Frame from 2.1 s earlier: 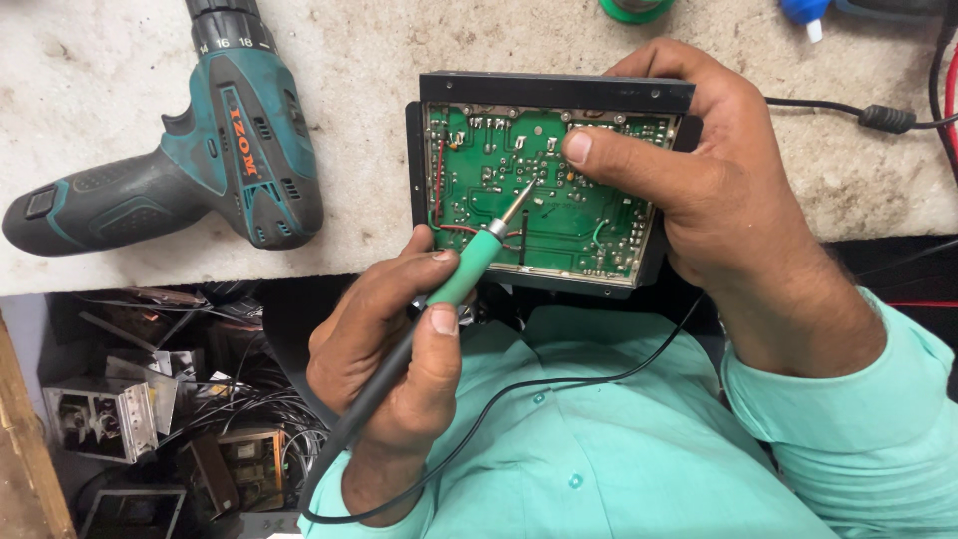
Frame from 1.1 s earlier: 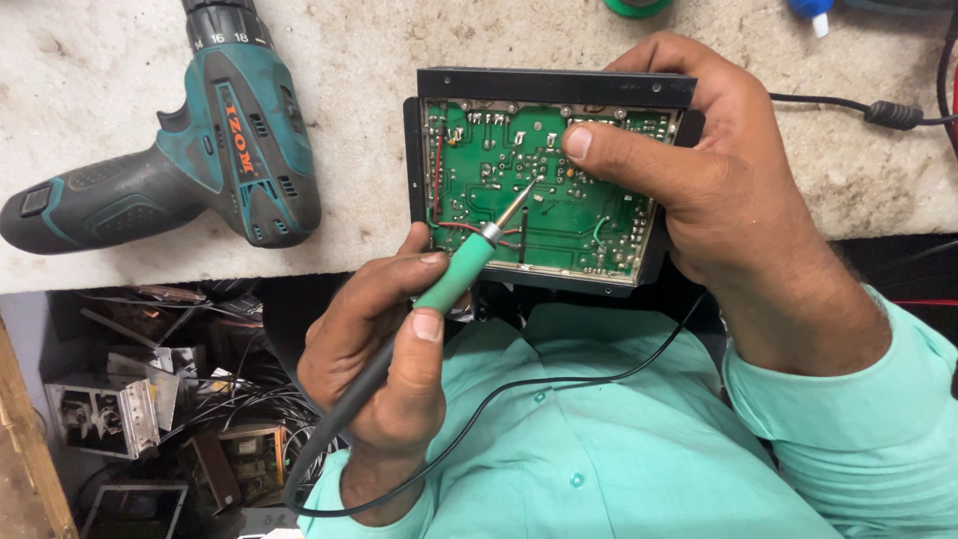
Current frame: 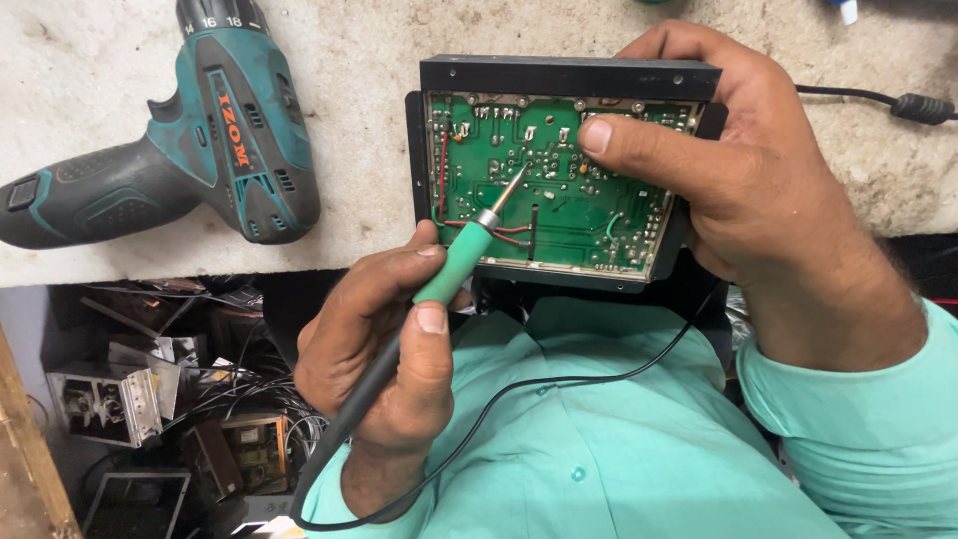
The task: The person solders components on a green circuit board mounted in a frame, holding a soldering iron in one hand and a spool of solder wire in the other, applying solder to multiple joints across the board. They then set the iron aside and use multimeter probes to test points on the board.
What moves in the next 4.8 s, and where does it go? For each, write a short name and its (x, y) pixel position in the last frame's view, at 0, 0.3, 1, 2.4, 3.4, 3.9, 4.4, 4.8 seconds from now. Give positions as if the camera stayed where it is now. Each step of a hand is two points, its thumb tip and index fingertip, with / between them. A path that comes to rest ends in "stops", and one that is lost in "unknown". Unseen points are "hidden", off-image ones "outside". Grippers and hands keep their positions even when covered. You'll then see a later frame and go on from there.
green and black soldering iron: (428, 304) (430, 302) (407, 288) (417, 293) (432, 288) stops
green circuit board in black frame: (554, 180) (552, 179) (552, 161) (548, 156) (545, 163) stops
green spool of solder wire: hidden hidden outside (714, 116) (704, 124) (703, 125) (697, 132) (699, 133)
left hand: (429, 301)/(429, 261) (430, 303)/(432, 262) (415, 320)/(394, 243) (447, 278)/(415, 229) (468, 272)/(435, 224) (454, 277)/(423, 230) (454, 272)/(424, 228) (464, 278)/(430, 230)
right hand: (598, 132)/(607, 80) (594, 135)/(609, 84) (699, 16)/outside (649, 140)/(639, 122) (645, 152)/(630, 129) (647, 151)/(633, 127) stops

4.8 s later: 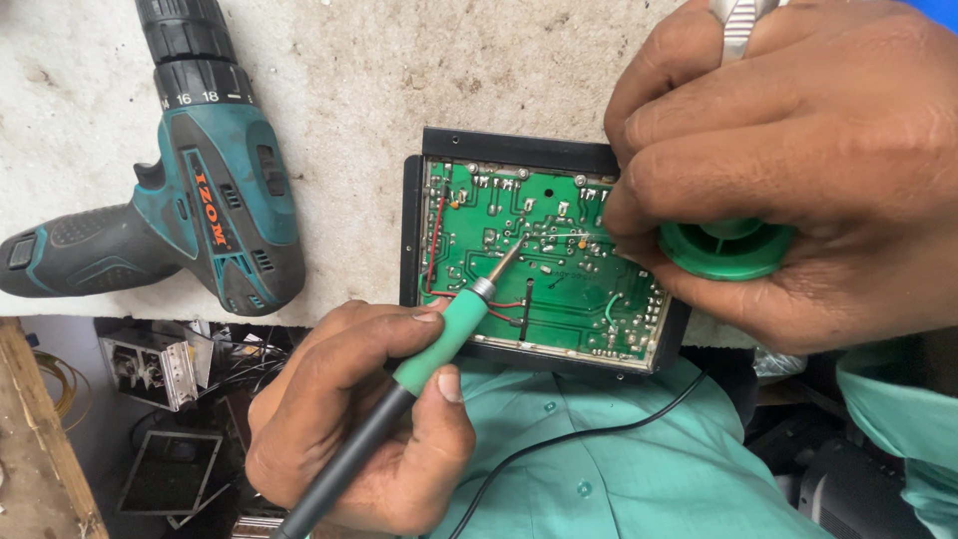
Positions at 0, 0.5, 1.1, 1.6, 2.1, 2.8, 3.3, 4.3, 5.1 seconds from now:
green and black soldering iron: (407, 383) (405, 385) (408, 386) (409, 386) (374, 415) (382, 307) (411, 358) (395, 370) (406, 380)
green spool of solder wire: (726, 240) (741, 235) (727, 242) (710, 247) (779, 205) (776, 196) (805, 198) (747, 167) (674, 202)
left hand: (447, 364)/(414, 315) (446, 364)/(415, 312) (447, 362)/(415, 312) (445, 368)/(415, 317) (425, 379)/(376, 326) (472, 284)/(460, 291) (486, 339)/(464, 361) (437, 346)/(401, 312) (451, 356)/(420, 313)
right hand: (671, 246)/(645, 229) (668, 237)/(651, 226) (658, 248)/(638, 233) (659, 247)/(641, 236) (647, 229)/(668, 223) (665, 269)/(667, 207) (718, 313)/(673, 257) (640, 227)/(657, 216) (584, 234)/(591, 223)

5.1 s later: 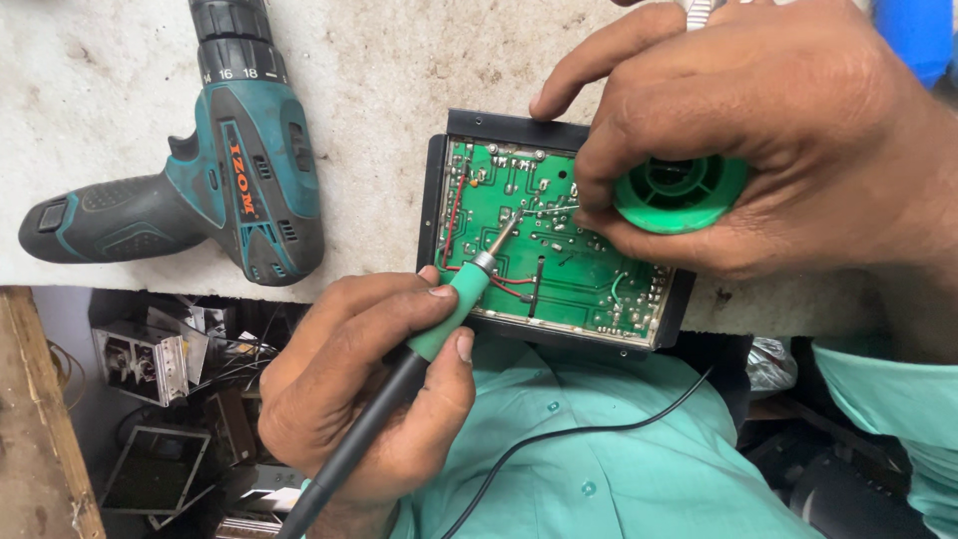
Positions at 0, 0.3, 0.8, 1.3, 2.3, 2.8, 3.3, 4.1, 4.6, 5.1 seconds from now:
green and black soldering iron: (421, 350) (421, 350) (408, 349) (418, 341) (406, 330) (408, 363) (451, 355) (455, 343) (455, 347) (446, 279)
green spool of solder wire: (680, 184) (674, 185) (688, 170) (670, 180) (655, 184) (728, 149) (728, 167) (693, 180) (694, 189) (750, 176)
left hand: (464, 331)/(438, 285) (462, 333)/(439, 289) (454, 332)/(428, 289) (459, 327)/(436, 283) (450, 321)/(430, 272) (451, 345)/(422, 293) (482, 347)/(453, 302) (486, 342)/(469, 286) (486, 345)/(469, 294) (556, 265)/(533, 220)
right hand: (595, 216)/(604, 202) (594, 209)/(604, 198) (601, 201)/(613, 191) (593, 206)/(599, 187) (585, 208)/(590, 189) (623, 201)/(630, 177) (661, 210)/(650, 191) (635, 222)/(616, 184) (646, 221)/(623, 186) (636, 233)/(641, 205)

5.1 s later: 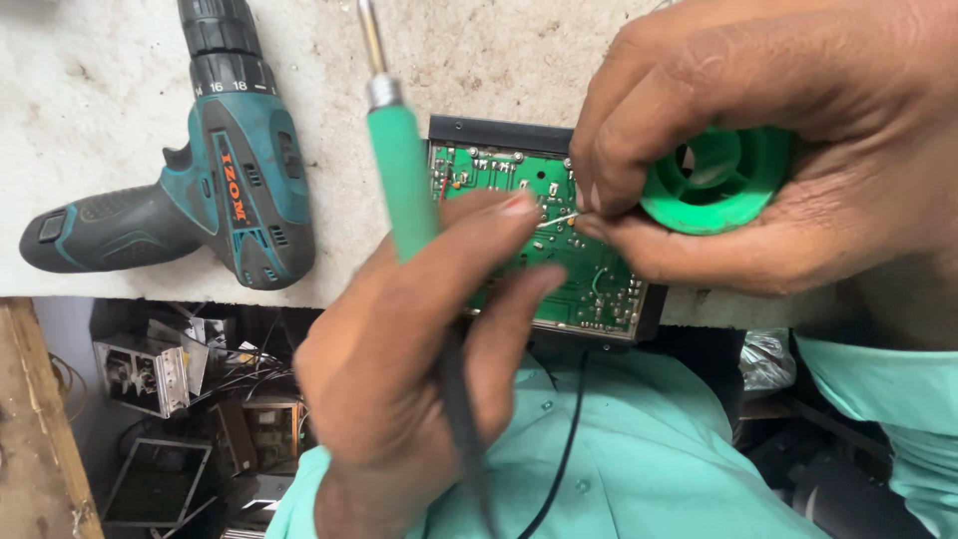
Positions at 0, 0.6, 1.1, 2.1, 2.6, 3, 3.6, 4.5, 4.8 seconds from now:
green and black soldering iron: (425, 277) (443, 263) (354, 309) (465, 337) (461, 336) (461, 336) (454, 343) (449, 341) (434, 345)
green spool of solder wire: (713, 172) (687, 172) (791, 128) (754, 120) (742, 128) (755, 123) (740, 140) (733, 140) (710, 150)
left hand: (532, 262)/(505, 218) (541, 235)/(527, 231) (461, 304)/(425, 257) (486, 330)/(472, 277) (481, 327)/(468, 277) (484, 328)/(469, 279) (474, 332)/(465, 283) (464, 328)/(456, 280) (450, 335)/(443, 285)
right hand: (611, 230)/(612, 202) (630, 244)/(591, 162) (660, 205)/(680, 161) (653, 188)/(665, 145) (649, 188)/(657, 148) (651, 185)/(660, 139) (646, 200)/(659, 156) (641, 198)/(642, 155) (625, 201)/(633, 158)

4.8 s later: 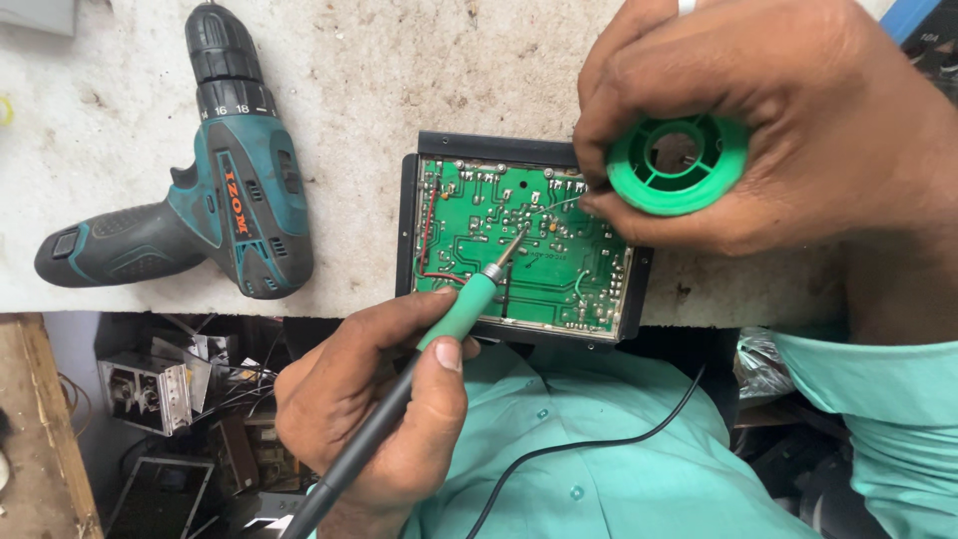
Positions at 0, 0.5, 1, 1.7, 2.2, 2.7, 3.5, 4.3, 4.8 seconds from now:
green and black soldering iron: (427, 349) (445, 343) (442, 347) (458, 345) (454, 342) (442, 337) (412, 333) (394, 339) (414, 335)
green spool of solder wire: (677, 159) (679, 150) (683, 149) (682, 149) (680, 151) (682, 160) (653, 176) (669, 166) (651, 177)
left hand: (441, 338)/(434, 292) (463, 338)/(453, 283) (461, 342)/(455, 284) (471, 352)/(478, 285) (480, 341)/(491, 273) (463, 341)/(466, 283) (432, 316)/(423, 276) (415, 323)/(411, 284) (432, 316)/(422, 281)
right hand: (602, 207)/(606, 167) (611, 194)/(613, 149) (612, 195)/(612, 147) (610, 199)/(609, 152) (612, 198)/(610, 151) (614, 205)/(618, 165) (600, 215)/(590, 176) (604, 211)/(601, 171) (599, 218)/(591, 173)

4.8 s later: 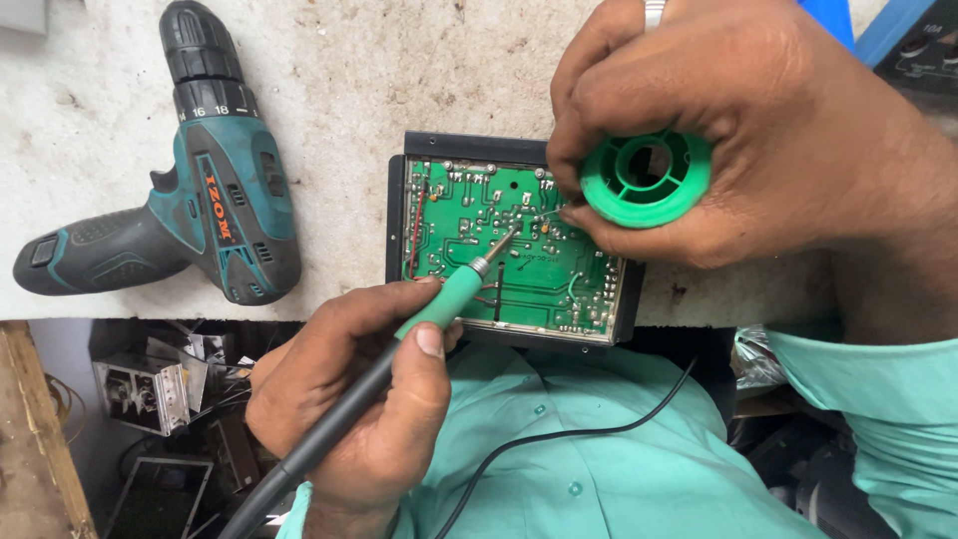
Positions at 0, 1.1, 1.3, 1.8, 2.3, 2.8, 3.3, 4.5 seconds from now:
green and black soldering iron: (404, 338) (421, 337) (420, 337) (423, 340) (367, 345) (379, 344) (388, 358) (392, 360)
green spool of solder wire: (645, 174) (651, 175) (644, 178) (672, 151) (658, 156) (662, 138) (621, 178) (607, 189)
left hand: (423, 319)/(412, 283) (442, 322)/(431, 286) (444, 323)/(431, 284) (444, 327)/(431, 289) (382, 325)/(363, 285) (405, 336)/(378, 295) (411, 348)/(387, 310) (417, 349)/(395, 309)
right hand: (593, 216)/(583, 170) (603, 221)/(585, 172) (593, 221)/(576, 175) (593, 199)/(598, 161) (592, 216)/(590, 161) (599, 192)/(584, 144) (566, 216)/(556, 180) (555, 211)/(546, 176)

